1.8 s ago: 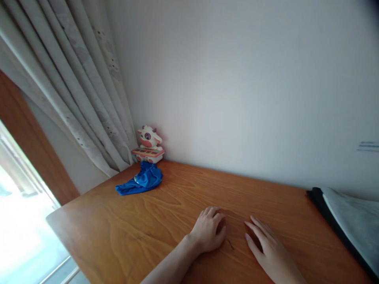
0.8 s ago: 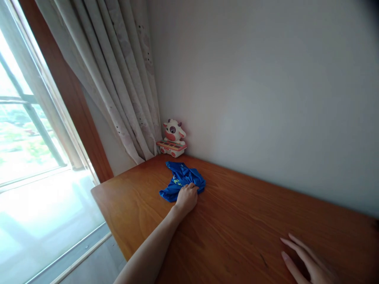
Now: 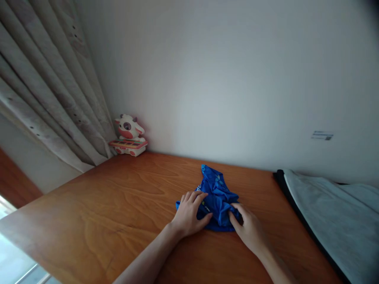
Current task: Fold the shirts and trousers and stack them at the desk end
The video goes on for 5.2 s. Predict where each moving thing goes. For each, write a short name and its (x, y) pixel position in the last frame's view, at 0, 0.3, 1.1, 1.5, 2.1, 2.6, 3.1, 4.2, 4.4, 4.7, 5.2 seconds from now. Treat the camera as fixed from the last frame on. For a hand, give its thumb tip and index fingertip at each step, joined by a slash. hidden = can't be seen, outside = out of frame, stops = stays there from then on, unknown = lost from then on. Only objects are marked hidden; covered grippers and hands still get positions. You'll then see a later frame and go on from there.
blue marathon T-shirt: (214, 201) (220, 212) (216, 217) (213, 214) (204, 214) (207, 217) (203, 216) (209, 236) (208, 236) (209, 235) (208, 219)
left hand: (210, 216)/(209, 197) (209, 208)/(207, 211) (208, 216)/(213, 202) (214, 226)/(213, 202) unknown
right hand: (231, 211)/(228, 206) (241, 203)/(241, 199) (230, 211)/(229, 201) (230, 228)/(221, 199) (225, 223)/(229, 222) (229, 217)/(238, 229) (247, 210)/(240, 204) (230, 215)/(236, 203) (239, 212)/(247, 203) (250, 213)/(250, 210) (266, 204)/(269, 200)

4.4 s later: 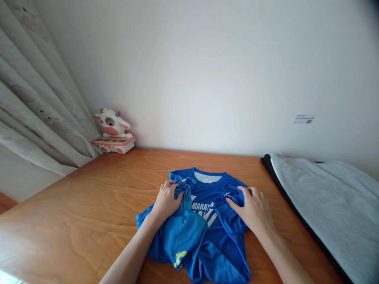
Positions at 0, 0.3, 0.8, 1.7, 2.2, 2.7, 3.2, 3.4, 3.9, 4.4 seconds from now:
blue marathon T-shirt: (200, 225) (200, 223) (198, 208) (200, 201) (198, 199) (198, 192) (198, 189) (198, 189) (200, 196) (201, 192)
left hand: (181, 192)/(181, 186) (179, 182)/(177, 184) (147, 174)/(138, 168) (175, 190)/(171, 179) (179, 192)/(174, 183) (178, 188)/(176, 182) (184, 191)/(181, 185) (186, 195)/(183, 192) (185, 188)/(183, 192) (175, 194)/(179, 184)
right hand: (229, 197)/(237, 189) (240, 197)/(240, 195) (254, 188)/(256, 183) (250, 199)/(243, 187) (236, 197)/(243, 190) (236, 191)/(243, 185) (229, 197)/(231, 190) (222, 205)/(221, 198) (230, 202)/(231, 207) (232, 195)/(231, 193)

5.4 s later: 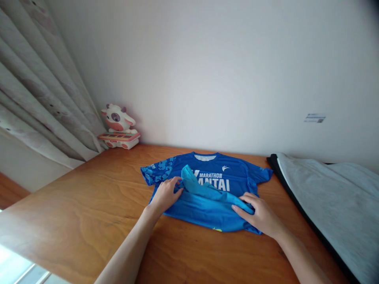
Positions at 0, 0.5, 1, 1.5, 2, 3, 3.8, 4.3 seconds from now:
blue marathon T-shirt: (207, 193) (209, 194) (207, 194) (208, 193) (210, 193) (210, 199) (210, 206) (210, 207)
left hand: (181, 188)/(183, 181) (174, 174)/(174, 173) (184, 191)/(180, 186) (174, 174)/(176, 173) (171, 170)/(170, 174) (173, 188)/(174, 179) (174, 188)/(177, 177) (171, 186)/(173, 177)
right hand: (234, 205)/(236, 206) (253, 190)/(246, 201) (236, 206)/(242, 209) (238, 197)/(237, 200) (250, 193)/(257, 203) (255, 199)/(250, 193) (263, 201)/(258, 191) (260, 194)/(264, 194)

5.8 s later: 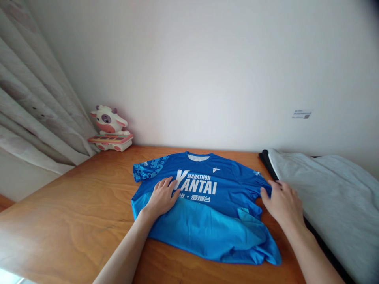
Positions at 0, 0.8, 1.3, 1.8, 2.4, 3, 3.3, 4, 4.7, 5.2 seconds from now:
blue marathon T-shirt: (201, 206) (202, 208) (201, 202) (202, 197) (200, 194) (205, 193) (205, 197) (203, 220) (203, 225) (201, 229)
left hand: (179, 189)/(177, 181) (180, 191)/(178, 180) (180, 170)/(177, 164) (185, 174)/(184, 168) (188, 203)/(189, 190) (170, 192)/(173, 181) (159, 192)/(163, 191) (138, 255)/(147, 230) (132, 238)/(133, 233) (116, 269)/(122, 270)
right hand: (263, 188)/(268, 187) (238, 176)/(243, 173) (223, 167)/(230, 165) (226, 169)/(230, 164) (244, 190)/(243, 184) (247, 207)/(246, 195) (256, 209)/(251, 208) outside/(267, 259) (274, 264)/(276, 257) outside

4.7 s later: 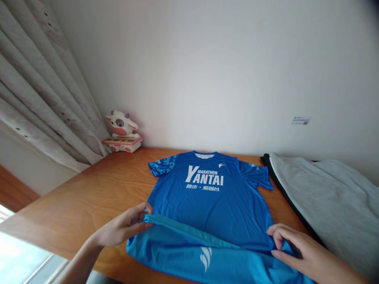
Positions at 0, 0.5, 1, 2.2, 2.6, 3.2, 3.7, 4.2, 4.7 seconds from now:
blue marathon T-shirt: (209, 218) (208, 220) (208, 217) (211, 208) (210, 218) (201, 219) (200, 215) (200, 209) (196, 206)
left hand: (150, 223)/(149, 221) (140, 246)/(142, 250) (146, 207)/(146, 210) (148, 227)/(140, 226) (167, 204)/(166, 195) (173, 195)/(173, 185) (165, 178)/(164, 172) (148, 175)/(143, 170) (157, 170)/(158, 161)
right hand: (273, 252)/(275, 247) (293, 278)/(296, 273) (290, 250)/(279, 236) (290, 267)/(306, 272) (273, 219)/(275, 217) (265, 198)/(262, 194) (245, 189)/(247, 187) (190, 183)/(191, 184) (170, 171)/(167, 172)

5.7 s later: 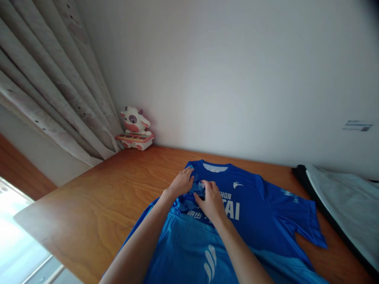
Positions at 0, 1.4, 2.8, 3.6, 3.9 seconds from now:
blue marathon T-shirt: (218, 230) (210, 227) (220, 234) stops
left hand: (192, 176)/(193, 170) (267, 200)/(262, 188) (232, 188)/(231, 186) (261, 188)/(258, 179) (207, 179)/(209, 174)
right hand: (199, 192)/(201, 182) (301, 203)/(306, 210) (282, 227)/(274, 225) (281, 221)/(275, 217) (281, 217)/(272, 213)

